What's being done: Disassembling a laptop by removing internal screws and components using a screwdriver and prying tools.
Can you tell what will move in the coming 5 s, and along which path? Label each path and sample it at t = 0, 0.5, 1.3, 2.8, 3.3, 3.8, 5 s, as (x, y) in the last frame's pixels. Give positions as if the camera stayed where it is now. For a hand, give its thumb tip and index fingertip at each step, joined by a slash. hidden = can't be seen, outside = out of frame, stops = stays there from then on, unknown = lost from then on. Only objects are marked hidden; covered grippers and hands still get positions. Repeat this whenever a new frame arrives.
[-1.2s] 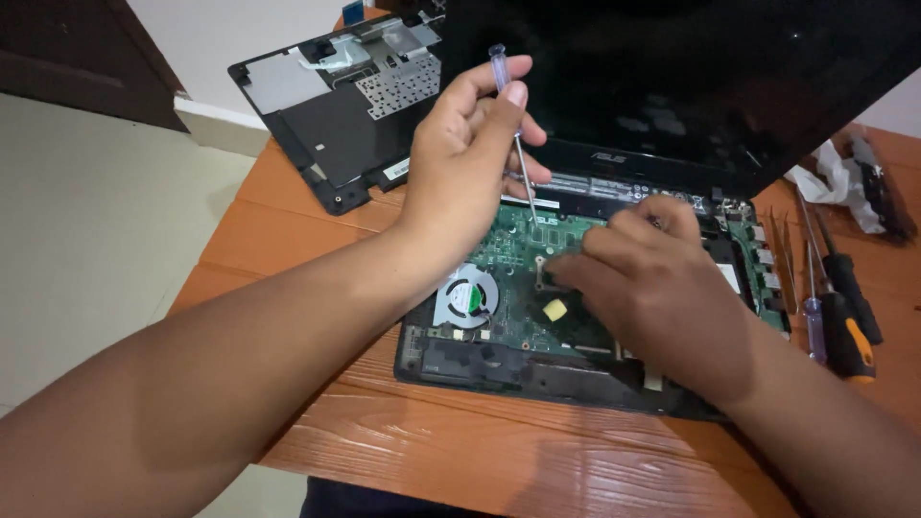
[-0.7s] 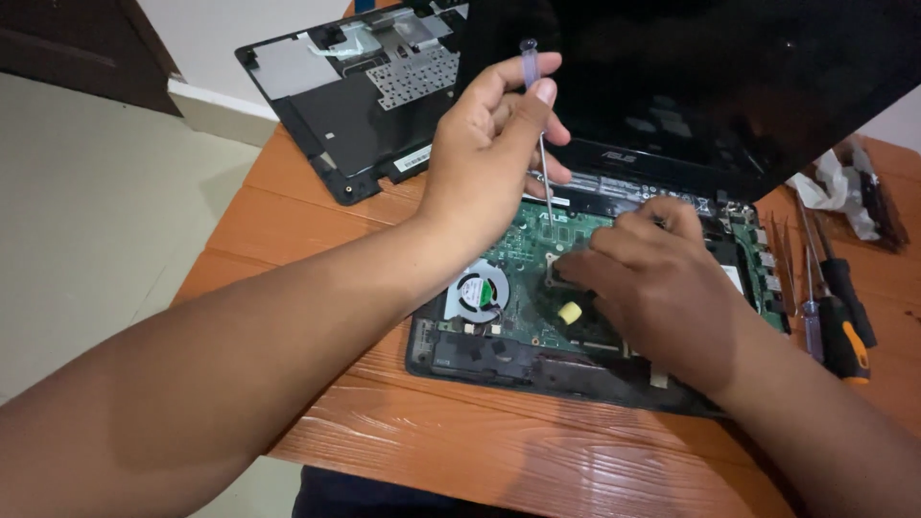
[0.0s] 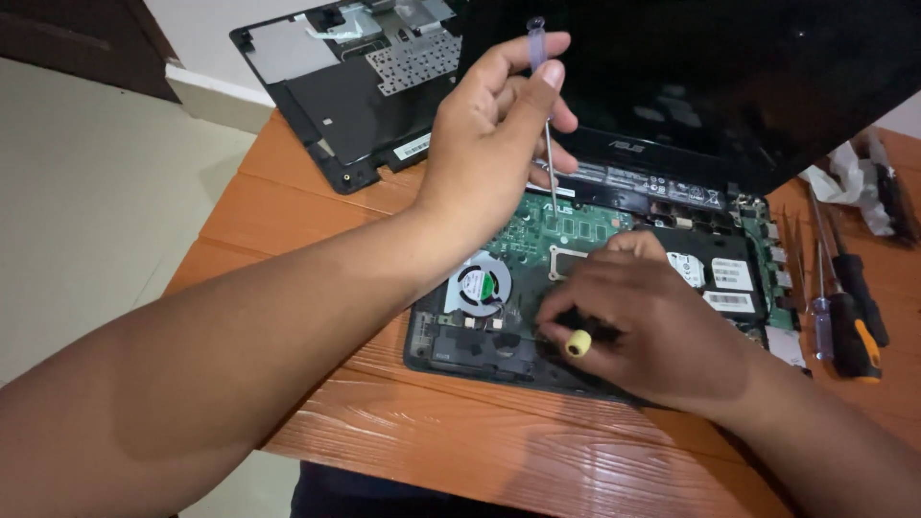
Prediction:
screwdriver with clear purple handle: (547, 118) (547, 120) (545, 122) (556, 131) (573, 120) (567, 122) (560, 128)
black precision screwdriver with yellow cap: (583, 332) (576, 351) (575, 350) hidden (879, 172) (831, 183) (692, 264)
left hand: (551, 73)/(564, 44) (551, 73)/(565, 45) (552, 77)/(563, 45) (568, 89)/(578, 58) (590, 92)/(590, 116) (571, 85)/(586, 109) (560, 80)/(569, 130)

